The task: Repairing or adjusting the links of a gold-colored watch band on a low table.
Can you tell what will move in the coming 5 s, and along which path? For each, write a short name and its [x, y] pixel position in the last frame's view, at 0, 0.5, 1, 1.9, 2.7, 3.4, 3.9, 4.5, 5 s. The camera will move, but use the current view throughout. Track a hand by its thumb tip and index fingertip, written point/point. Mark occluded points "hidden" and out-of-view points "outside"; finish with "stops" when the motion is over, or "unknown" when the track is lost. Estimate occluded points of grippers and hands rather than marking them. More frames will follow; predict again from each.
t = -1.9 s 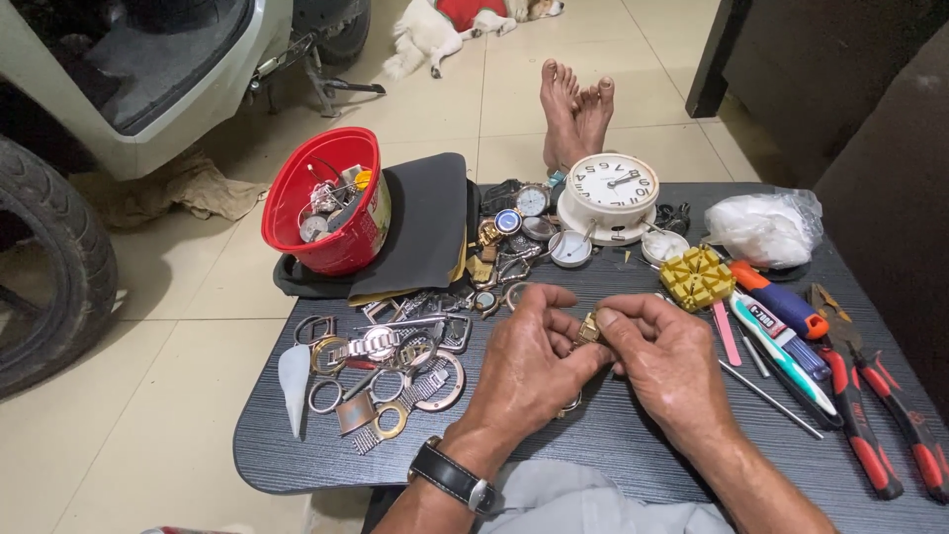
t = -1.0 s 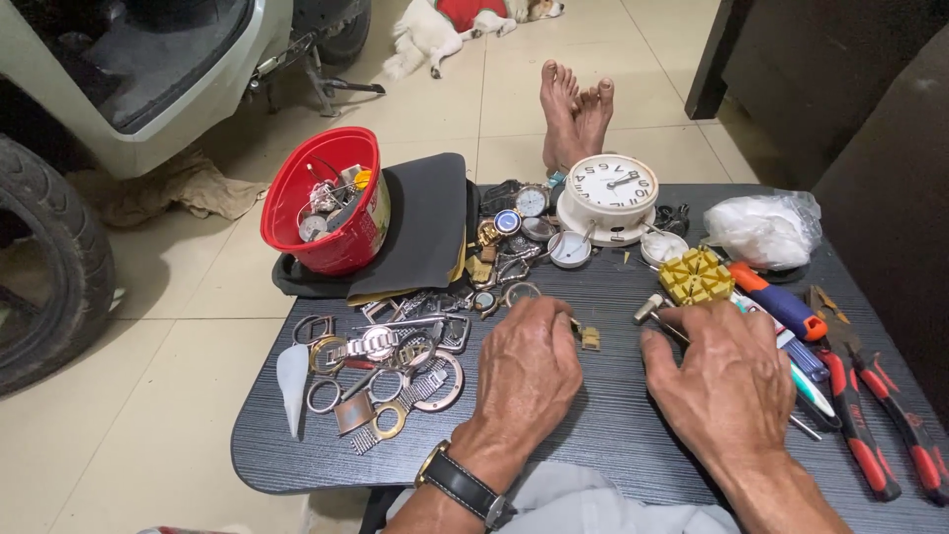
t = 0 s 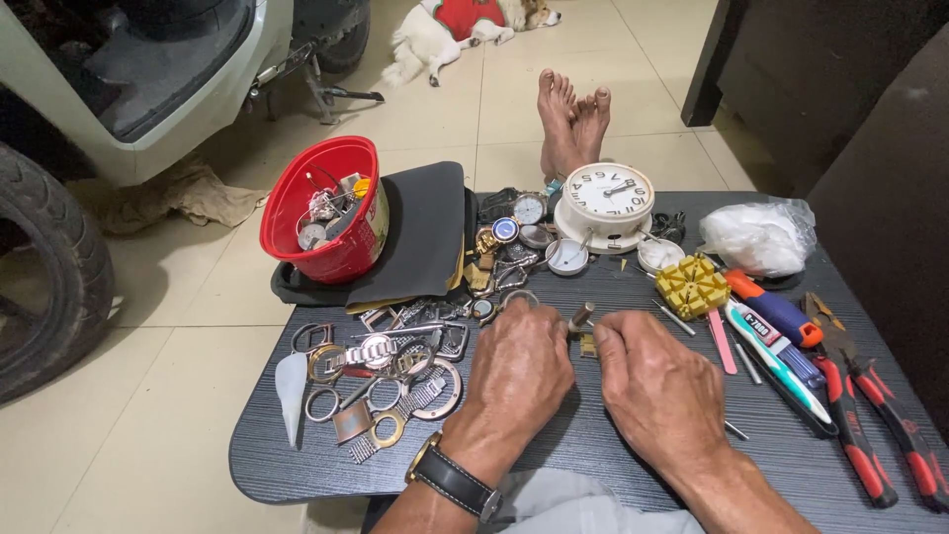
gold metal-band wristwatch: [569, 332] [565, 335] [569, 352] [564, 350] [526, 358] [566, 341] [569, 350] [583, 348] [566, 394]
small watchmaker's hammer: [596, 326] [592, 326] [590, 327] [637, 321] [758, 424] stops
left hand: [556, 328]/[552, 342] [550, 341]/[553, 338] [543, 330]/[545, 339] [541, 324]/[545, 323] [508, 303]/[503, 277] [544, 326]/[552, 313] [557, 317]/[545, 341] [568, 345]/[584, 350] [572, 356]/[574, 356]
right hand: [606, 334]/[613, 336] [603, 335]/[607, 336] [604, 335]/[606, 337] [648, 330]/[648, 327] [540, 426]/[533, 357] [645, 312]/[594, 298] [605, 322]/[588, 321] [607, 334]/[596, 313] [600, 338]/[607, 310]

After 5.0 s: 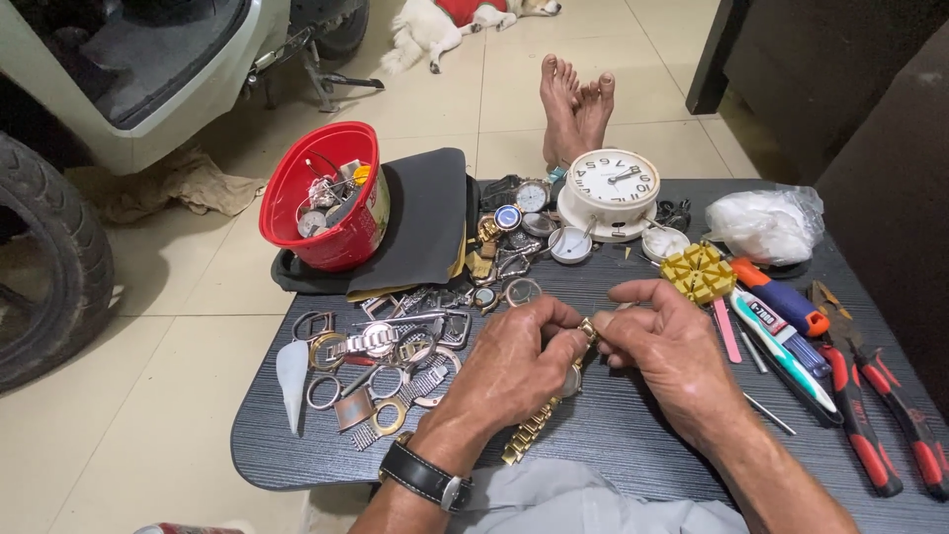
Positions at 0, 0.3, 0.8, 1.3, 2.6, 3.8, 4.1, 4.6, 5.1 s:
gold metal-band wristwatch: [568, 380] [561, 371] [561, 352] [574, 333] [584, 331] [587, 336] [593, 332] [590, 342] [589, 340]
small gold band link piece: [591, 329] [591, 329] [591, 335] [610, 314] [606, 314] [604, 321] [605, 322] [621, 309] [619, 299]
left hand: [574, 341]/[576, 342] [556, 323]/[568, 326] [555, 320]/[566, 329] [561, 325]/[572, 338] [570, 324]/[572, 341] [575, 328]/[585, 344] [583, 332]/[584, 346] [581, 330]/[584, 344] [574, 325]/[587, 342]
right hand: [602, 324]/[610, 297] [634, 322]/[634, 308] [601, 351]/[601, 331] [612, 322]/[621, 300] [632, 329]/[613, 311] [621, 323]/[610, 302] [616, 328]/[606, 315] [631, 308]/[606, 291] [624, 314]/[615, 290]

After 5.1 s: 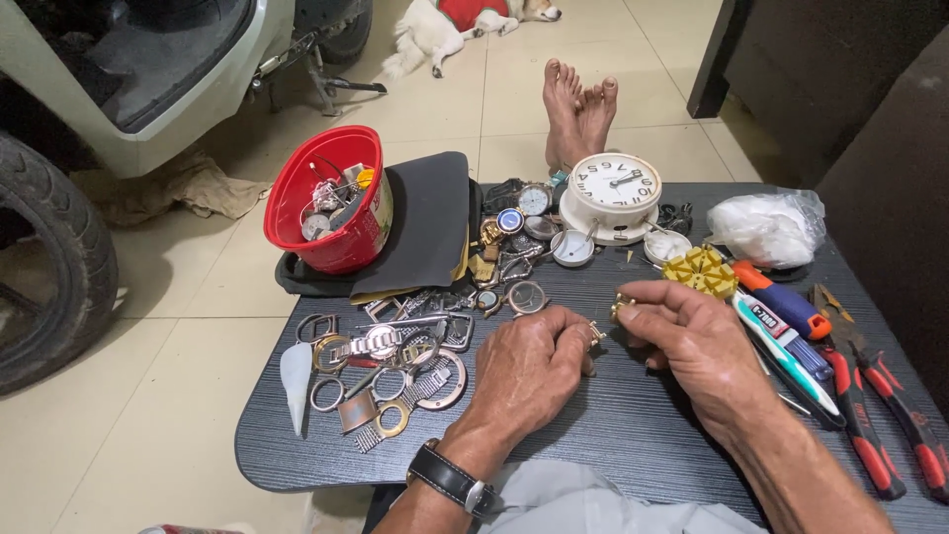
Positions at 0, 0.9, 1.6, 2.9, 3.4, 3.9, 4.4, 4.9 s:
gold metal-band wristwatch: [592, 344] [592, 336] [581, 345] [595, 327] [586, 341] [574, 363] [555, 374] [555, 373]
small gold band link piece: [621, 304] [606, 312] [606, 314] [607, 312] [600, 313] [595, 314] hidden hidden
left hand: [577, 329]/[589, 347] [578, 328]/[588, 348] [558, 330]/[588, 333] [586, 332]/[586, 338] [585, 333]/[587, 341] [584, 330]/[586, 342] [562, 311]/[573, 318] [566, 311]/[575, 318]
right hand: [626, 319]/[617, 294] [616, 326]/[611, 315] [617, 328]/[611, 311] [615, 329]/[608, 307] [614, 328]/[604, 311] [611, 327]/[599, 311] [613, 323]/[609, 306] [608, 313]/[605, 301]

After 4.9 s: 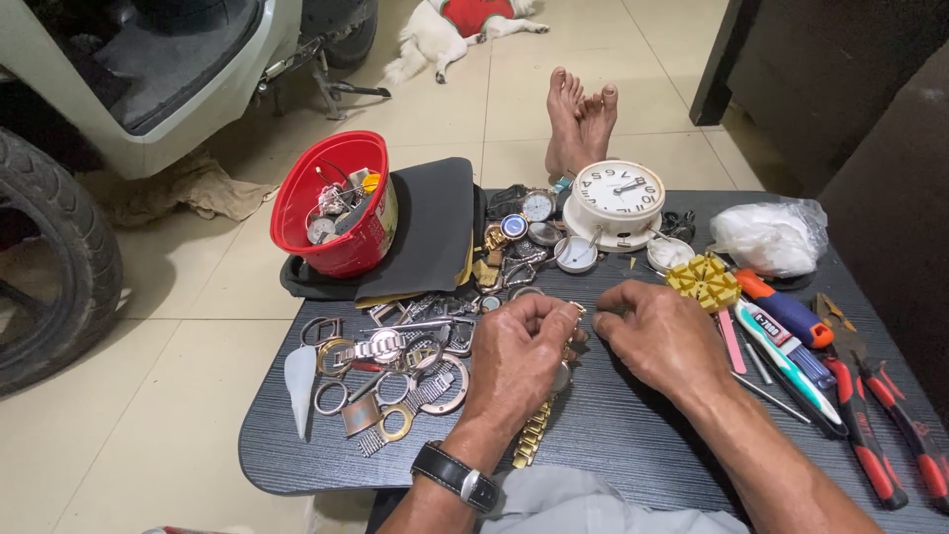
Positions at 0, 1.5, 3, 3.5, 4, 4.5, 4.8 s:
right hand: [608, 319]/[606, 307] [603, 315]/[612, 297] [603, 318]/[610, 301] [598, 325]/[606, 305] [596, 325]/[594, 312] [597, 330]/[588, 310] [595, 327]/[583, 304]

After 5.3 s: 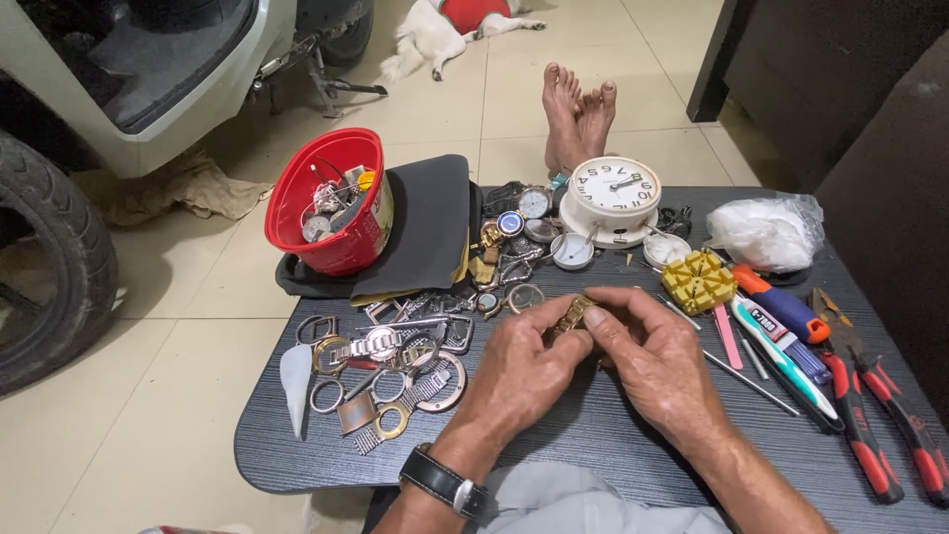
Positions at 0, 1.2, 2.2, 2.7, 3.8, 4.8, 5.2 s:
gold metal-band wristwatch: [569, 320] [586, 332] [594, 336] [593, 337] [567, 337] [597, 341] [601, 324]
small watchmaker's hammer: [719, 362] [644, 310] [625, 320] [624, 321] [634, 316] [659, 338] [659, 338]
left hand: [581, 339]/[587, 307] [577, 335]/[577, 329] [587, 340]/[581, 333] [587, 341]/[581, 333] [574, 310]/[592, 317] [588, 341]/[602, 347] [574, 323]/[593, 330]
right hand: [592, 321]/[585, 302] [650, 319]/[661, 327] [644, 331]/[649, 325] [642, 328]/[645, 324] [632, 329]/[634, 290] [655, 304]/[661, 287] [671, 297]/[678, 280]

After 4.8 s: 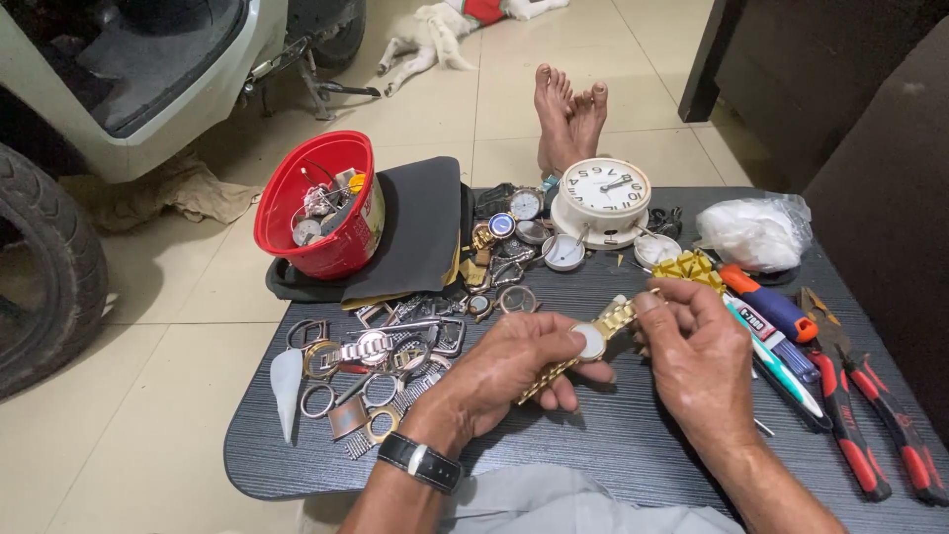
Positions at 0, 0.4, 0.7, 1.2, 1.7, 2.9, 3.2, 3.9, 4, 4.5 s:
gold metal-band wristwatch: [587, 343] [591, 326] [595, 320] [602, 317] [578, 326] [598, 271] [600, 256] [581, 281] stops
left hand: [578, 343]/[592, 348] [564, 325]/[584, 332] [566, 332]/[581, 316] [565, 343]/[572, 308] [559, 350]/[564, 306] [548, 325]/[540, 288] [549, 314]/[547, 277] [523, 326]/[525, 302] [534, 333]/[539, 314] [517, 329]/[516, 285]
right hand: [644, 306]/[650, 289] [660, 298]/[667, 281] [663, 297]/[666, 277] [670, 299]/[666, 279] [655, 309]/[648, 292] [622, 270]/[611, 254] [629, 258]/[617, 236] [626, 333]/[621, 320] [624, 337]/[617, 328] [573, 334]/[581, 302]

